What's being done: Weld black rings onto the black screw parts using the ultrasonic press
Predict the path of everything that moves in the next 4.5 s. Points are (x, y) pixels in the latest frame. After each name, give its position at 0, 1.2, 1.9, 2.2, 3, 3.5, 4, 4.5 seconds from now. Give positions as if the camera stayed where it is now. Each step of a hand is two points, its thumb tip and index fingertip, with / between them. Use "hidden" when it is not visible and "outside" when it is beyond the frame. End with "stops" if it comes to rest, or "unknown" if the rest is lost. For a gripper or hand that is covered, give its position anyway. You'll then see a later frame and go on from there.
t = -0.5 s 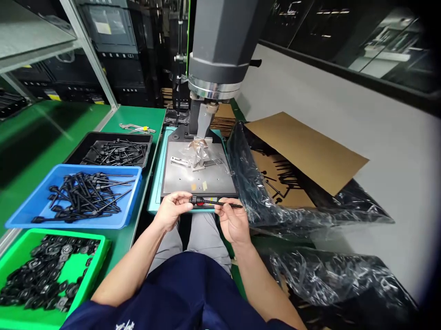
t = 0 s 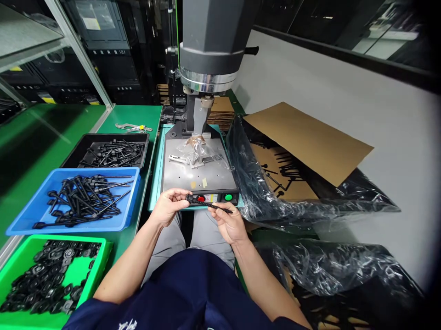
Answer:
black screw part: (210, 205) (203, 202) (196, 201) (202, 206) (195, 153) (194, 140) (187, 138) (191, 144)
black ring: (190, 198) (189, 194) (189, 191) (197, 192) (199, 155) (200, 140) stops
clear plastic film: (201, 151) (201, 151) (201, 151) (201, 151) (196, 145) (193, 144) (193, 145) (199, 149)
left hand: (189, 204)/(186, 194) (188, 200)/(186, 192) (189, 195)/(190, 188) (198, 197)/(201, 191) (196, 159)/(196, 153) (202, 156)/(200, 147) (200, 155)/(198, 146) (198, 160)/(195, 152)
right hand: (217, 211)/(219, 208) (212, 215)/(213, 214) (200, 210)/(198, 205) (198, 194)/(196, 185) (198, 158)/(197, 153) (199, 144)/(199, 139) (194, 140)/(196, 137) (200, 145)/(200, 140)

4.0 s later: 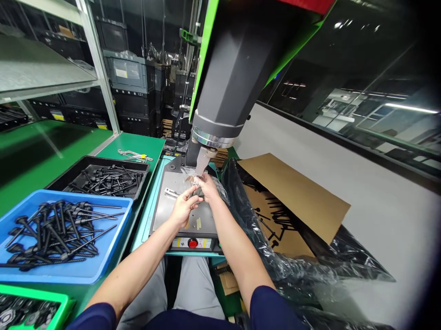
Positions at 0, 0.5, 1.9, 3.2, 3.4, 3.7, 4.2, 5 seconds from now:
left hand: (199, 196)/(198, 186) (197, 200)/(194, 190) (159, 235)/(149, 224) (159, 238)/(150, 224) (163, 232)/(158, 220) (197, 216)/(188, 195) (196, 204)/(192, 190) (195, 197)/(190, 183)
right hand: (195, 178)/(196, 174) (199, 183)/(199, 177) (225, 244)/(233, 237) (224, 244)/(232, 237) (229, 242)/(234, 238) (206, 233)/(204, 231) (195, 203)/(196, 193) (199, 176)/(197, 174)

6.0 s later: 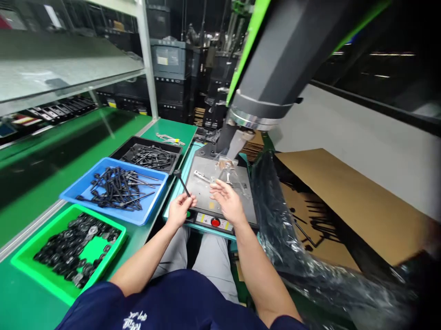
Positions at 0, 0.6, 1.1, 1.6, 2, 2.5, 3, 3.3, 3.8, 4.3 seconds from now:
black screw part: hidden hidden hidden hidden (256, 209) (214, 206) (210, 209) (211, 210) (219, 202) (225, 186)
black ring: hidden hidden hidden (104, 243) (159, 204) (213, 202) (211, 206) (212, 207) (220, 199) hidden
left hand: (191, 196)/(190, 193) (164, 211)/(160, 206) (106, 248)/(104, 251) (106, 244)/(95, 251) (163, 209)/(157, 200) (211, 204)/(211, 198) (209, 209)/(208, 205) (210, 209)/(208, 205) (217, 199)/(216, 192) (224, 180)/(222, 171)
right hand: (212, 193)/(213, 181) (283, 196)/(285, 203) unknown

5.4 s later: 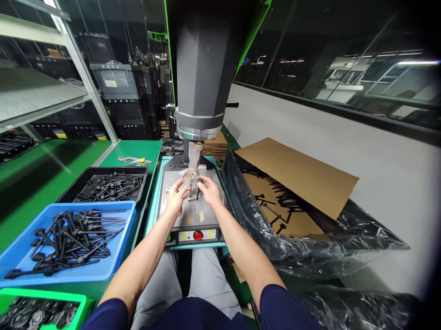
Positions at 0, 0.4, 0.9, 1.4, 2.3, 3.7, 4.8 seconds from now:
black screw part: (198, 189) (193, 182) stops
black ring: (200, 181) (194, 173) (194, 174) (193, 175) (193, 175) (193, 175) hidden
clear plastic film: (189, 182) (189, 178) (189, 179) (197, 182) (200, 186) (196, 185) (196, 185)
left hand: (188, 186)/(183, 178) (191, 183)/(187, 176) (191, 183)/(187, 175) (193, 186)/(189, 177) (195, 189)/(191, 179) (164, 237)/(158, 222) (189, 195)/(178, 178)
right hand: (198, 183)/(198, 177) (192, 176)/(194, 171) (193, 174)/(193, 171) (203, 172)/(203, 169) (211, 198)/(208, 196) (232, 233)/(237, 227) (239, 233)/(239, 229)

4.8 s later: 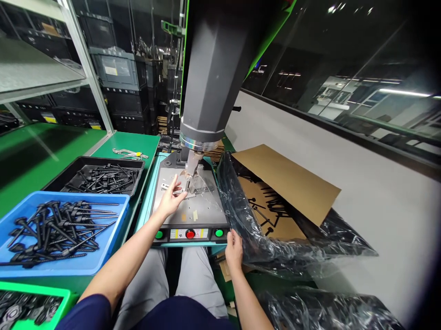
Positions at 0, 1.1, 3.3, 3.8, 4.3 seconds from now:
black screw part: (188, 183) (187, 179) (130, 191) hidden hidden
clear plastic film: (193, 184) (185, 176) (192, 184) stops
left hand: (185, 193)/(176, 175) (182, 173)/(179, 166) (134, 188)/(129, 188) unknown
right hand: (230, 233)/(230, 230) (192, 170)/(191, 169) unknown

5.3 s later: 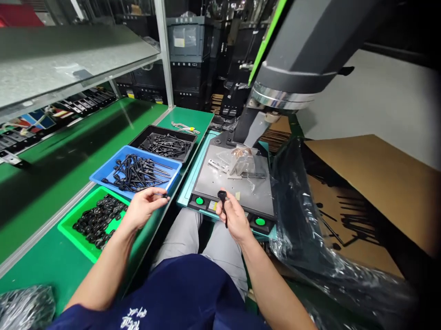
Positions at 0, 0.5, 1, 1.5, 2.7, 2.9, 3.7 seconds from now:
black screw part: (224, 206) (234, 193) (220, 199) (222, 199) (236, 181) (242, 175) (242, 156)
black ring: (165, 195) (214, 191) (219, 195) (223, 194) (241, 168) (248, 161) (247, 148)
clear plastic film: (243, 164) (243, 164) (243, 164) (243, 164) (242, 158) (240, 154) (235, 153)
left hand: (168, 200)/(165, 192) (214, 194)/(213, 187) (216, 197)/(216, 190) (221, 196)/(218, 192) (243, 165)/(236, 156) stops
right hand: (225, 200)/(220, 195) (233, 197)/(234, 181) (222, 203)/(219, 196) (227, 202)/(222, 196) (239, 167)/(239, 165) (246, 163)/(244, 159) (243, 149)/(244, 147)

